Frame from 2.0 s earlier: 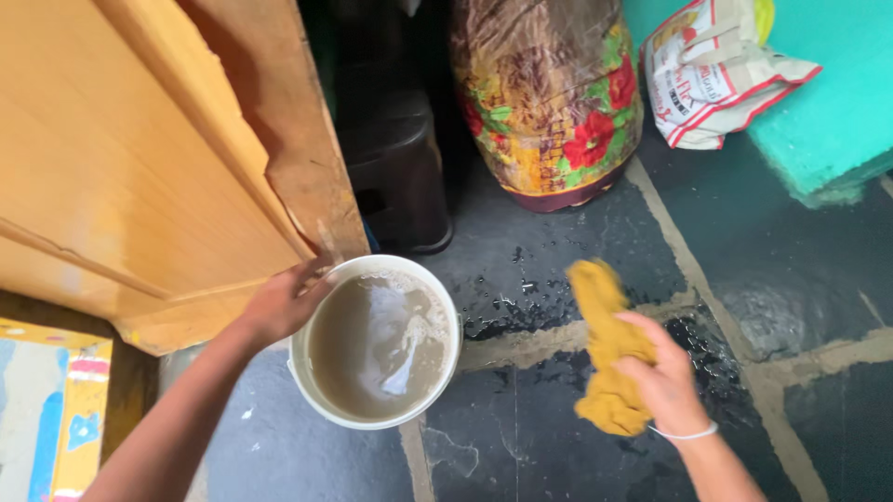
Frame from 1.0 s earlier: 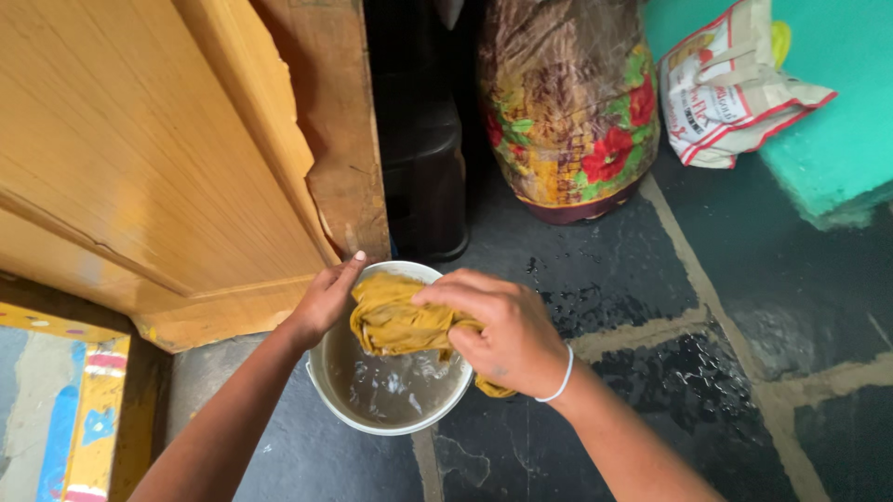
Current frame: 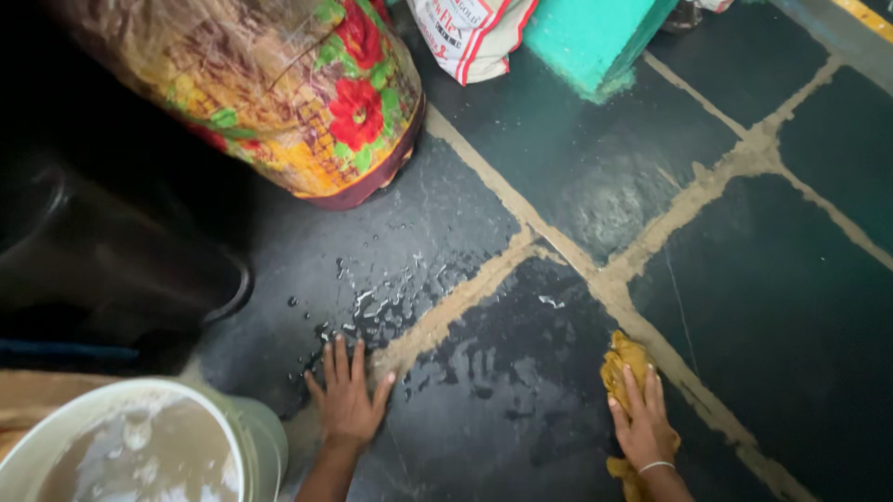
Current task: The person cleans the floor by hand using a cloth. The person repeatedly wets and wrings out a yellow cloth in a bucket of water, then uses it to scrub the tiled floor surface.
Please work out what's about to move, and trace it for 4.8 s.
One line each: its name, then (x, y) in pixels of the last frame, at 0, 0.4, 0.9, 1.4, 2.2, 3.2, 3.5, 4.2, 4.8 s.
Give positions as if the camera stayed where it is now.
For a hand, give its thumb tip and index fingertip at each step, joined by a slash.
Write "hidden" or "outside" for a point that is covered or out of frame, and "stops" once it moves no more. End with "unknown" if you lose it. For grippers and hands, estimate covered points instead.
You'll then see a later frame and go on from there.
yellow cloth: (628, 379) (518, 235) (419, 225) (440, 249) (434, 301) (284, 302) (262, 365) (576, 320) (384, 364)
left hand: (392, 378)/(358, 341) (397, 393)/(356, 352) (403, 396)/(358, 361) (399, 389)/(363, 352) (390, 390)/(356, 355) (397, 392)/(382, 374) (418, 411)/(402, 372) outside/(319, 501) outside/(118, 500)
right hand: (611, 402)/(627, 366) (506, 245)/(508, 215) (394, 236)/(391, 199) (439, 279)/(433, 247) (397, 327)/(420, 290) (272, 343)/(251, 306) (289, 382)/(237, 379) (561, 318)/(563, 299) (400, 365)/(384, 355)

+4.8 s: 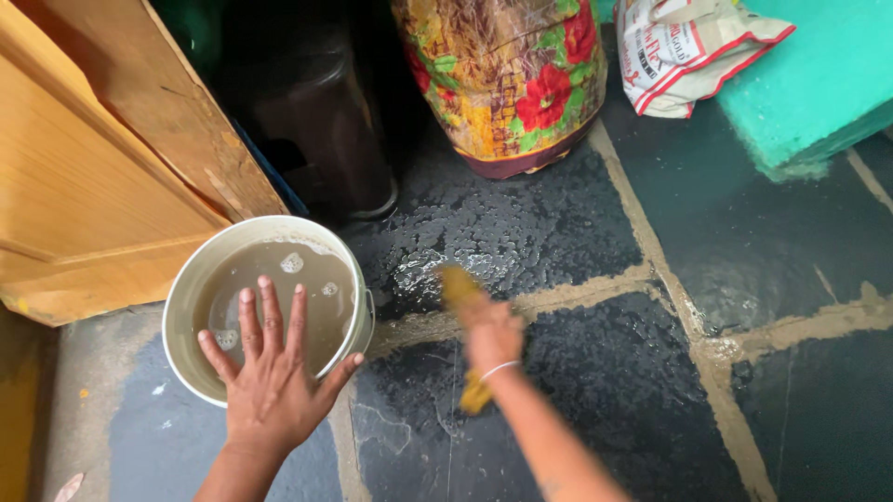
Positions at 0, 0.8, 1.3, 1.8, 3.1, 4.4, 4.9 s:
yellow cloth: (467, 314) (510, 311) (340, 246) (352, 406) (400, 374) hidden (139, 313)
left hand: (355, 356)/(297, 284) (151, 445)/(151, 318) (145, 454)/(148, 322) (160, 449)/(168, 332) (197, 388)/(176, 291) (177, 321)/(194, 308) (158, 321)/(164, 285)
right hand: (481, 321)/(470, 307) (494, 335)/(493, 300) (347, 275)/(318, 245) (376, 443)/(335, 427) (404, 335)/(396, 316) (286, 348)/(289, 339) (105, 265)/(89, 250)

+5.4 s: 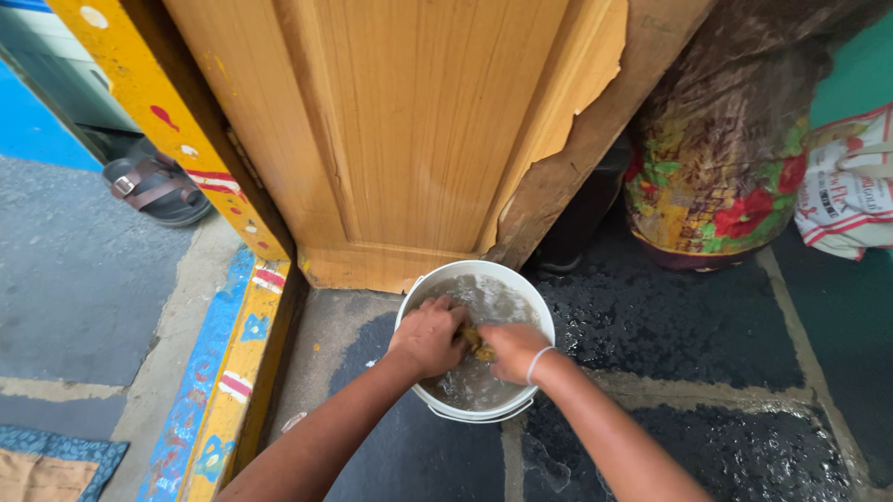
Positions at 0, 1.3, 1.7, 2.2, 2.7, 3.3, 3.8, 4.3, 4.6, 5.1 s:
yellow cloth: (474, 343) (476, 338) (480, 342) (486, 349) (471, 348) (497, 320) (465, 318) (500, 324) (466, 333) (483, 322)
left hand: (467, 340)/(468, 315) (466, 377)/(464, 340) (434, 377)/(441, 364) (526, 298)/(508, 296) (469, 375)/(467, 360) (523, 249)/(523, 251) (470, 209)/(467, 210) (424, 318)/(431, 282) (417, 332)/(426, 288) (428, 374)/(409, 311)
right hand: (496, 371)/(486, 339) (485, 340)/(477, 328) (486, 332)/(474, 312) (503, 298)/(492, 281) (504, 302)/(489, 302) (480, 364)/(470, 330) (483, 358)/(472, 322) (525, 318)/(521, 272) (472, 358)/(471, 310) (485, 367)/(468, 352)

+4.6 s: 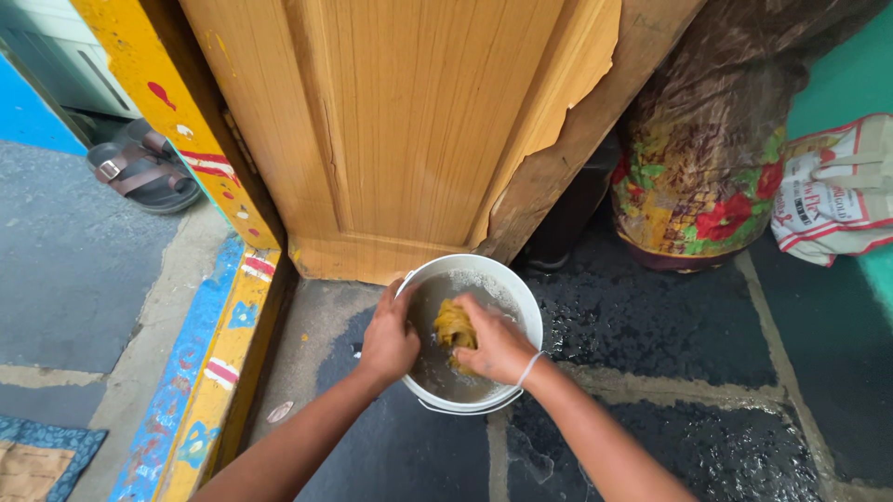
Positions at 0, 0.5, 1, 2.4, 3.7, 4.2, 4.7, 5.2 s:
yellow cloth: (455, 328) (473, 317) (496, 302) (492, 313) (475, 323) (489, 312) (500, 332) (457, 328)
left hand: (406, 327)/(416, 283) (417, 369)/(399, 305) (516, 357)/(520, 313) (441, 252)/(462, 271) (482, 366)/(460, 356) (497, 359)/(482, 351) (506, 376)/(502, 371) (489, 350)/(477, 361)
right hand: (461, 353)/(460, 306) (473, 363)/(457, 348) (517, 298)/(497, 267) (507, 296)/(504, 249) (466, 297)/(480, 281) (504, 270)/(500, 260) (500, 271)/(498, 262) (449, 265)/(454, 265)

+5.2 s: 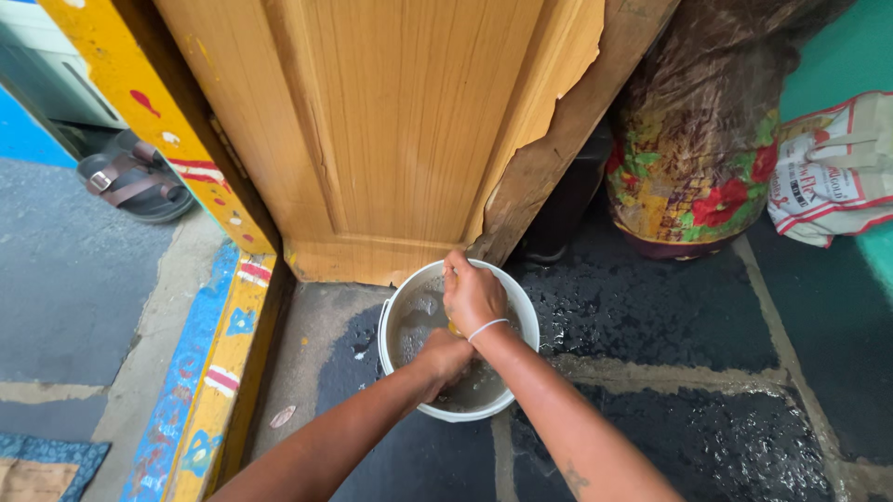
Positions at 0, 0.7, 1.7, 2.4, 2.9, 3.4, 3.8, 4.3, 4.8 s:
yellow cloth: (455, 330) (517, 343) hidden (501, 354) (495, 337) (490, 321) (459, 351) (517, 416) (446, 373)
left hand: (489, 352)/(477, 363) (506, 348)/(529, 380) (495, 336)/(490, 347) (515, 418)/(536, 398) (494, 325)/(489, 330) (476, 316)/(489, 318) (477, 354)/(474, 317) (481, 428)/(536, 394) (469, 354)/(465, 359)
right hand: (444, 268)/(449, 267) (561, 265)/(514, 241) (438, 266)/(444, 271) (468, 282)/(460, 289) (426, 253)/(433, 258) (480, 238)/(476, 248) (529, 302)/(517, 305) (571, 327)/(495, 319) (424, 269)/(419, 284)

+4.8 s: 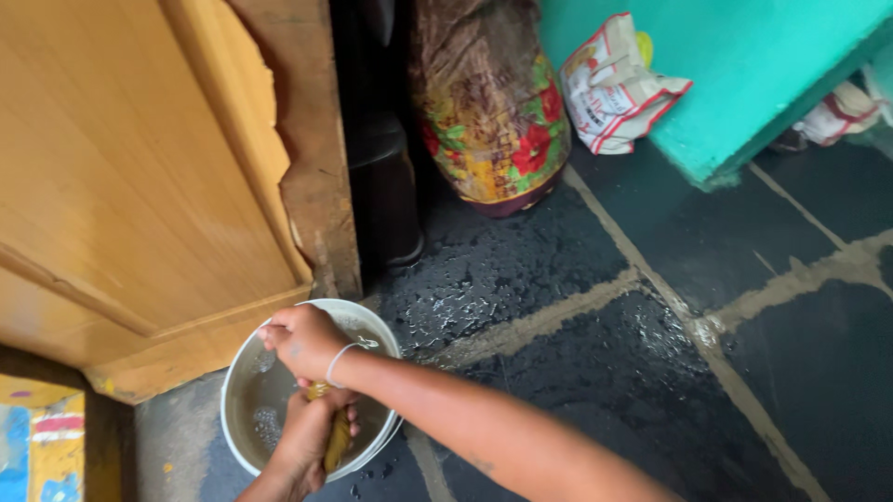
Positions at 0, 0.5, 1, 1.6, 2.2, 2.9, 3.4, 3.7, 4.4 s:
yellow cloth: (332, 423) (386, 299) (599, 237) (540, 275) (695, 338) (626, 294) (680, 303) (637, 323) (627, 298)
left hand: (352, 392)/(352, 398) (406, 335)/(377, 323) (625, 279)/(577, 239) (538, 293)/(527, 267) (619, 344)/(610, 316) (544, 334)/(541, 345) (646, 344)/(623, 295) (621, 299)/(607, 307) (576, 290)/(576, 287)
right hand: (264, 332)/(268, 348) (379, 289)/(427, 241) (615, 236)/(590, 226) (566, 243)/(546, 252) (707, 330)/(711, 354) (729, 277)/(733, 291) (718, 268)/(704, 276) (716, 292)/(721, 292) (706, 283)/(693, 285)

